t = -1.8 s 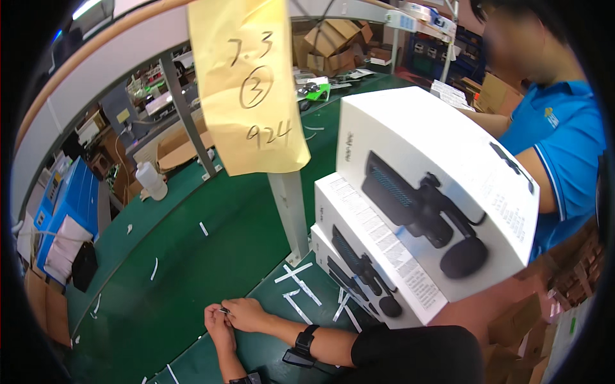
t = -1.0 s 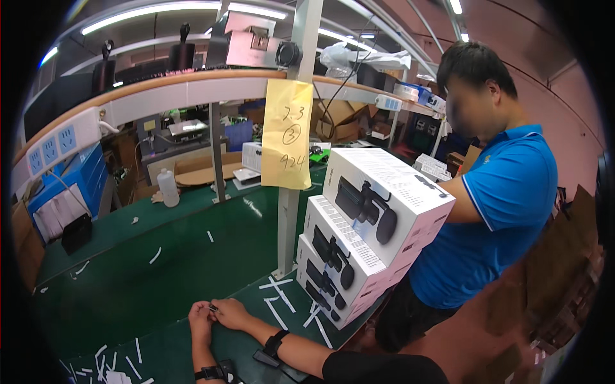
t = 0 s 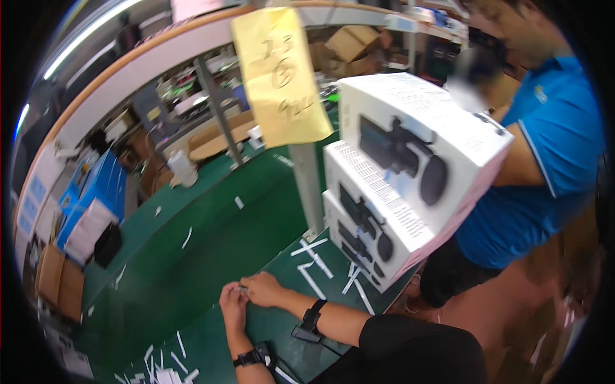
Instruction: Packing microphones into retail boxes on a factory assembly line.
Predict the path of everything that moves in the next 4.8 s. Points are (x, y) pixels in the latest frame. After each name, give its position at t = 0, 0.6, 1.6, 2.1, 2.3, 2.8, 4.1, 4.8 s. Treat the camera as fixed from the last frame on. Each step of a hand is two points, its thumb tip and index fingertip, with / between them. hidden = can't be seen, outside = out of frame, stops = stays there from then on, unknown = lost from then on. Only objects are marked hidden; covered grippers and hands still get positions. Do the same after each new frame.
small tan and black utility knife: (243, 289) (256, 282) (258, 273) (257, 274) (257, 275) (257, 276) (187, 370) outside
left hand: (236, 289)/(237, 284) (245, 282)/(247, 280) (248, 274)/(250, 272) (247, 274)/(250, 273) (247, 274)/(249, 273) (246, 276)/(248, 274) outside outside
right hand: (244, 292)/(244, 286) (254, 287)/(252, 283) (253, 277)/(253, 274) (253, 278)/(253, 275) (253, 278)/(253, 276) (252, 277)/(251, 274) outside/(177, 370) outside

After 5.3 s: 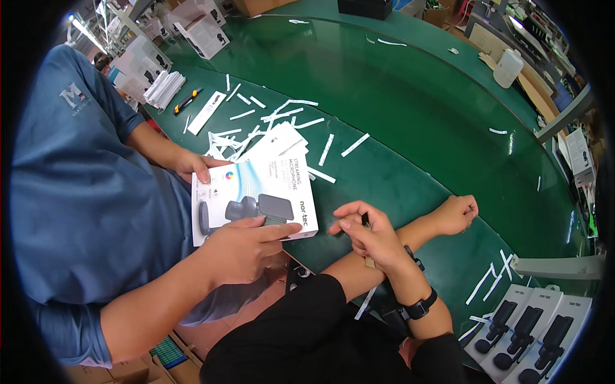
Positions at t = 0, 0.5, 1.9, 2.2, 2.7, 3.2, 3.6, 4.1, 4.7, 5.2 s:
small tan and black utility knife: (368, 242) (373, 241) (398, 235) (402, 233) (438, 223) (433, 224) (433, 223) (436, 224) (425, 226) (278, 298)
left hand: (288, 241)/(295, 227) (422, 239)/(425, 237) (472, 212)/(473, 213) (473, 213)/(473, 214) (474, 212)/(476, 207) (474, 213)/(476, 206) (475, 212)/(478, 204) (478, 210)/(481, 200) (352, 259)/(392, 253) (219, 349)/(254, 341)
right hand: (343, 221)/(338, 214) (360, 216)/(356, 209) (382, 205)/(379, 205) (388, 202)/(385, 203) (436, 183)/(430, 184) (430, 184)/(425, 185) (429, 185)/(424, 186) (434, 183)/(428, 183) (423, 179)/(415, 180) (276, 315)/(256, 304)

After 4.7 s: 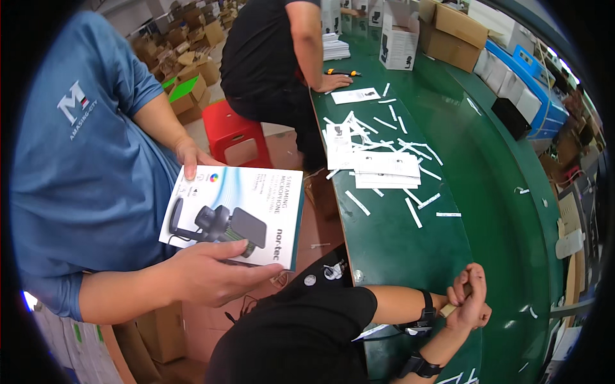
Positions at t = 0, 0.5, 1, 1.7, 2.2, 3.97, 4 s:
small tan and black utility knife: (455, 301) (311, 276) (398, 288) hidden hidden hidden hidden
left hand: (416, 284)/(438, 299) (230, 277)/(274, 294) (452, 342)/(459, 333) (474, 316)/(470, 317) (476, 309)/(475, 312) (482, 303)/(481, 305) (481, 302)/(480, 305)
right hand: (477, 269)/(472, 265) (300, 288)/(285, 267) (378, 281)/(375, 265) (480, 341)/(478, 332) (479, 337)/(474, 330) (479, 334)/(472, 344) (478, 333)/(471, 343)

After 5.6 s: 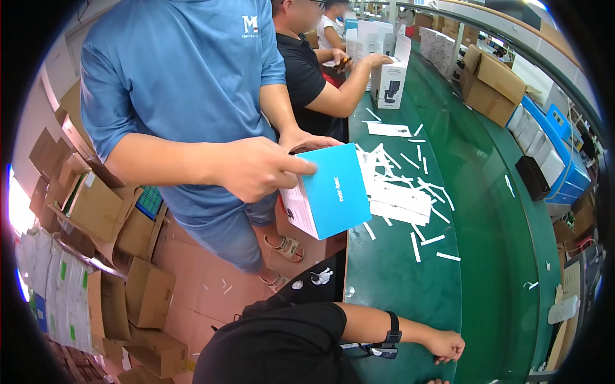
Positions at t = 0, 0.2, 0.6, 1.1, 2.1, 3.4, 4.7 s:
left hand: (453, 355)/(451, 358) (453, 356)/(451, 358) (452, 356)/(451, 358) (451, 353)/(449, 355) (454, 363)/(451, 364) (448, 359)/(446, 361) (445, 344)/(442, 349)
right hand: outside outside outside outside outside (450, 382)/outside (439, 383)/(446, 375)

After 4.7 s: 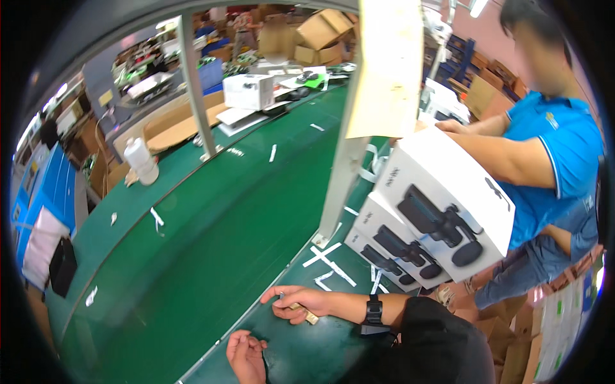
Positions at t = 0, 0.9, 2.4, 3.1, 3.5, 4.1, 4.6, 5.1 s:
white microphone box with blue lid: hidden hidden hidden hidden hidden outside (122, 342) (126, 332)
small tan and black utility knife: (300, 309) (246, 288) (251, 290) (254, 302) (253, 304) (249, 302) (192, 303) (191, 267)
left hand: (244, 337)/(249, 334) (259, 298)/(231, 268) (210, 327)/(214, 325) (156, 360)/(148, 359) unknown
right hand: (277, 303)/(264, 302) (228, 286)/(229, 272) (239, 292)/(245, 298) (239, 306)/(244, 309) (241, 310)/(246, 312) (237, 307)/(239, 306) (181, 332)/(162, 261) (173, 281)/(160, 258)

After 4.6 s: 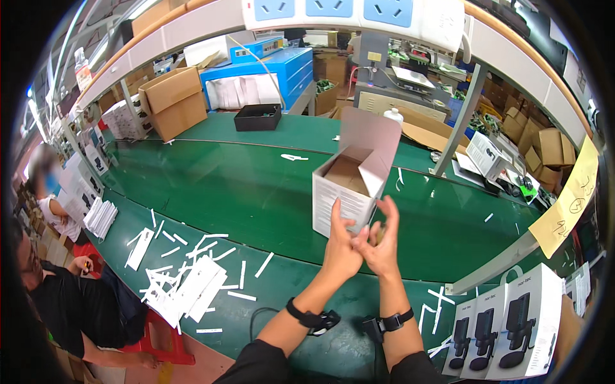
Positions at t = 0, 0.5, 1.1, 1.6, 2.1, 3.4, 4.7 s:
white microphone box with blue lid: (346, 197) (366, 203) (375, 233) (387, 233) (384, 239) (379, 242) (385, 237)
small tan and black utility knife: (381, 234) (400, 220) (427, 232) (429, 234) (430, 243) (420, 266) hidden
left hand: (364, 228)/(336, 204) (359, 215)/(344, 187) (360, 238)/(355, 233) (369, 248)/(367, 219) (361, 236)/(367, 228) (379, 262)/(370, 253) (376, 249)/(373, 240)
right hand: (353, 237)/(390, 198) (380, 213)/(389, 195) (406, 226)/(404, 233) (401, 254)/(413, 216) (402, 241)/(410, 224) (395, 271)/(399, 250) (388, 247)/(397, 239)

